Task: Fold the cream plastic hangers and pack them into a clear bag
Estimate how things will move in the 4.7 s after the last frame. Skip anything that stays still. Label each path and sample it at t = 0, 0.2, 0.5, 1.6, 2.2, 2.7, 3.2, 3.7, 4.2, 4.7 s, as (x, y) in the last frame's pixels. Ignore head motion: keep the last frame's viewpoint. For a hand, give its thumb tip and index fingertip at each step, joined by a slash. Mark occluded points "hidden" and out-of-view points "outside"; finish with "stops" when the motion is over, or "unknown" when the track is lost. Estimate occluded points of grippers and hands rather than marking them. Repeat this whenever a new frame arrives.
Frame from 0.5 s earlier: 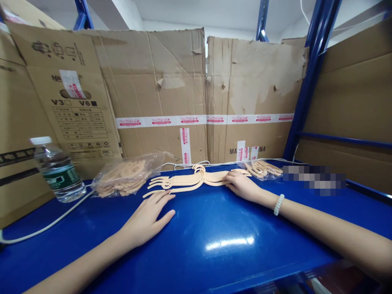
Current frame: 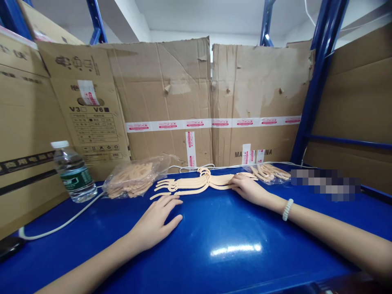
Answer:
cream folding plastic hanger: (206, 185) (206, 184) (207, 185) (208, 190) (218, 175) (202, 193) (201, 191) (198, 185) (201, 199) (198, 213)
left hand: (180, 215)/(183, 204) (180, 215)/(184, 205) (180, 216)/(184, 206) (182, 221)/(189, 213) (181, 214)/(183, 210) (181, 214)/(179, 197) (182, 207)/(184, 206) (181, 204)/(182, 210) (176, 200)/(176, 196) (183, 203)/(173, 184)
right hand: (232, 186)/(229, 188) (231, 186)/(229, 188) (233, 185)/(230, 188) (239, 192)/(238, 193) (245, 184)/(247, 184) (231, 201)/(232, 203) (234, 186)/(232, 188) (236, 185)/(230, 187) (230, 192)/(224, 185) (218, 213)/(220, 205)

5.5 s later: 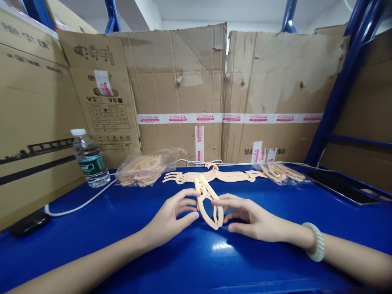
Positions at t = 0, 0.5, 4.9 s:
cream folding plastic hanger: (209, 205) (210, 205) (207, 214)
right hand: (228, 230)/(211, 203) (230, 234)/(214, 206) (245, 178)/(241, 177)

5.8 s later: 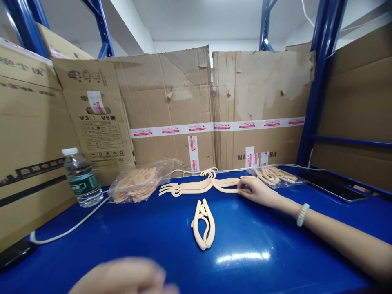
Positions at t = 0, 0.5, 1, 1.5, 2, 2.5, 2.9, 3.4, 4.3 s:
cream folding plastic hanger: (213, 185) (224, 164) (207, 187) (207, 185) (204, 184) (209, 202) (211, 214) (210, 218) (215, 211)
right hand: (239, 190)/(240, 192) (248, 177)/(247, 178) (239, 197)/(237, 198) (248, 186)/(238, 188) (240, 190)/(229, 178) (237, 192)/(229, 187) (231, 198)/(231, 184) (227, 228)/(211, 212) (230, 228)/(215, 213)

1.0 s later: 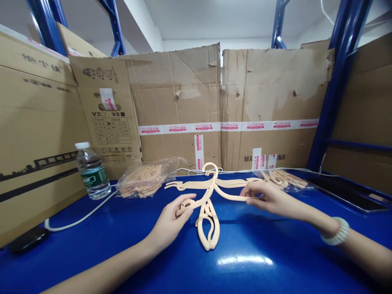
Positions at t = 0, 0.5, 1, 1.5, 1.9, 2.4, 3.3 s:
cream folding plastic hanger: (213, 187) (213, 185) (210, 184) (214, 203) (216, 215) (215, 219) (220, 212)
left hand: (195, 207)/(196, 195) (194, 202)/(194, 194) (193, 200)/(192, 193) (194, 202)/(188, 191) (200, 208)/(193, 194) (201, 213)/(194, 209) (208, 238)/(214, 209)
right hand: (246, 199)/(244, 200) (256, 189)/(245, 190) (247, 192)/(236, 179) (244, 194)/(236, 188) (238, 200)/(238, 185) (233, 229)/(217, 213) (237, 230)/(221, 214)

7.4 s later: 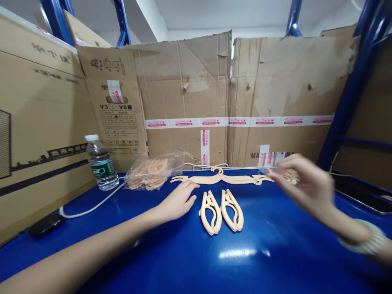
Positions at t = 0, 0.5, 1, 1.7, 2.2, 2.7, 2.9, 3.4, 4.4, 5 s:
cream folding plastic hanger: (220, 179) (222, 179) (231, 170) (221, 185) (221, 187) (220, 185) (219, 180) (225, 216) (223, 216) (225, 209)
left hand: (194, 196)/(201, 188) (191, 197)/(197, 192) (194, 200)/(199, 193) (202, 207)/(204, 194) (198, 197)/(199, 195) (197, 195)/(198, 193) (197, 194)/(198, 190) (202, 200)/(199, 191) (207, 209)/(204, 202) (213, 223)/(219, 200)

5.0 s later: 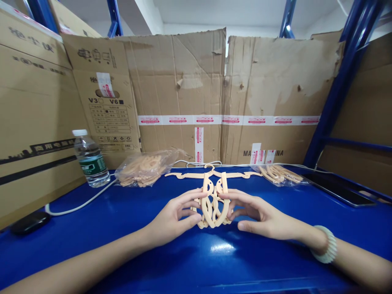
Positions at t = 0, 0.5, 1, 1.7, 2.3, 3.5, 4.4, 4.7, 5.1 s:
cream folding plastic hanger: (201, 211) (201, 211) (202, 209) (200, 204) hidden (194, 197) stops
cream folding plastic hanger: (221, 205) (221, 205) (221, 205) (219, 203) (212, 196) stops
cream folding plastic hanger: (215, 203) (220, 218) (244, 196) (239, 205) (230, 197) stops
left hand: (203, 217)/(210, 195) (203, 231)/(216, 205) (200, 224)/(212, 203) (208, 262)/(221, 221) unknown
right hand: (239, 228)/(221, 196) (242, 235)/(220, 209) (245, 198)/(236, 190) (243, 229)/(229, 196) (231, 217)/(224, 193) (234, 210)/(229, 198) (245, 195)/(235, 190) (247, 192)/(236, 187) (245, 185)/(237, 177)

